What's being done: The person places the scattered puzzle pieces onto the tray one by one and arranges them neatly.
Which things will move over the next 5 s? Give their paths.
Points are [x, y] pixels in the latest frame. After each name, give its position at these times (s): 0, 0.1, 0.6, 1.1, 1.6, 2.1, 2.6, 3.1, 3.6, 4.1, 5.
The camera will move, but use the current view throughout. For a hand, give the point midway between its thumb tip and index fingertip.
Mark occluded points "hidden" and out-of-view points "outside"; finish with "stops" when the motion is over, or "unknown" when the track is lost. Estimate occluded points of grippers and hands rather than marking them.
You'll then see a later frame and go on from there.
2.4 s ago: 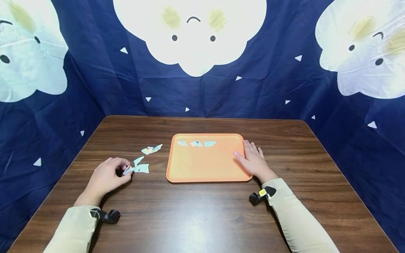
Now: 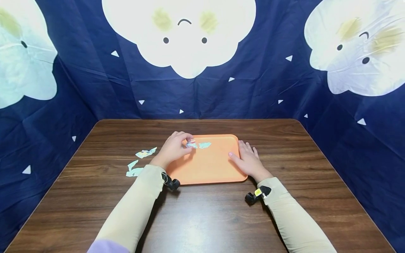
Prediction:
small light-blue puzzle piece with pink stripe: [190, 145] [192, 145] [200, 144] [207, 143] [211, 144] [216, 145] stops
left hand: [187, 144] [189, 143] [196, 143] [203, 141] [208, 142] [212, 143] [213, 143] [213, 143] [203, 138] [182, 138] [140, 150]

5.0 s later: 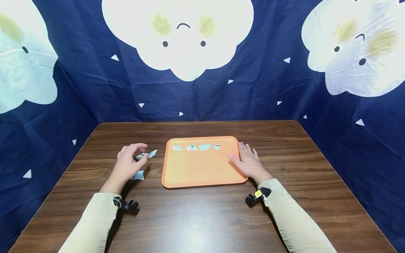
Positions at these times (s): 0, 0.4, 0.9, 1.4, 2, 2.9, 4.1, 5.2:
triangular light-blue puzzle piece: [133, 167] [133, 167] [133, 167] [134, 164] [141, 159] [171, 151] [196, 140] [215, 137]
left hand: [140, 152] [132, 159] [128, 165] [129, 165] [136, 160] [169, 152] [194, 141] [213, 138]

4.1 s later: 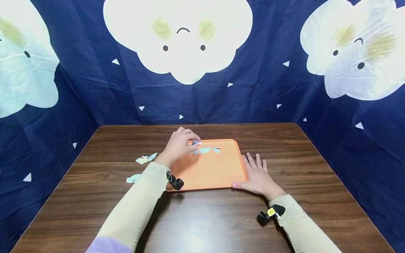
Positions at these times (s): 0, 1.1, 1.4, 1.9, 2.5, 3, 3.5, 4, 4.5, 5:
triangular light-blue puzzle piece: [196, 143] [215, 140] [219, 142] [225, 145] [228, 149] stops
left hand: [194, 144] [213, 141] [217, 142] [222, 146] [224, 150] [225, 152] [225, 150] [213, 140] [194, 141] [171, 155]

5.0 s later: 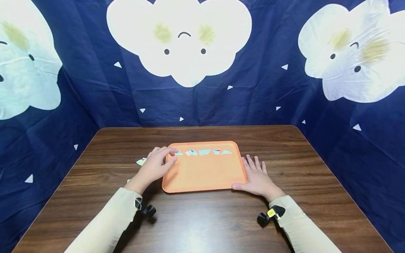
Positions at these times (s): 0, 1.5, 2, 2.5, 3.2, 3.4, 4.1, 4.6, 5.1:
wide light-blue puzzle piece with dark mark: [136, 180] [136, 180] [137, 179] [145, 175] [165, 170] [171, 168] [184, 164] stops
left hand: [171, 156] [138, 179] [135, 181] [142, 175] [164, 170] [170, 168] [184, 165] stops

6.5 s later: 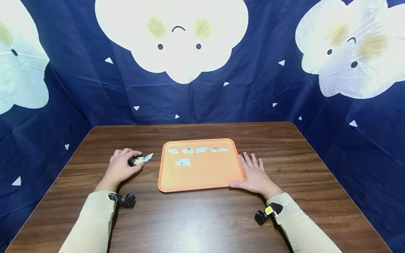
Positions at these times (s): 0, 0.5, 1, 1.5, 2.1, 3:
long light-blue puzzle piece with yellow pattern: [142, 159] [143, 159] [148, 158] [166, 157] [190, 156] hidden
left hand: [135, 160] [135, 161] [141, 159] [160, 157] [184, 156] unknown

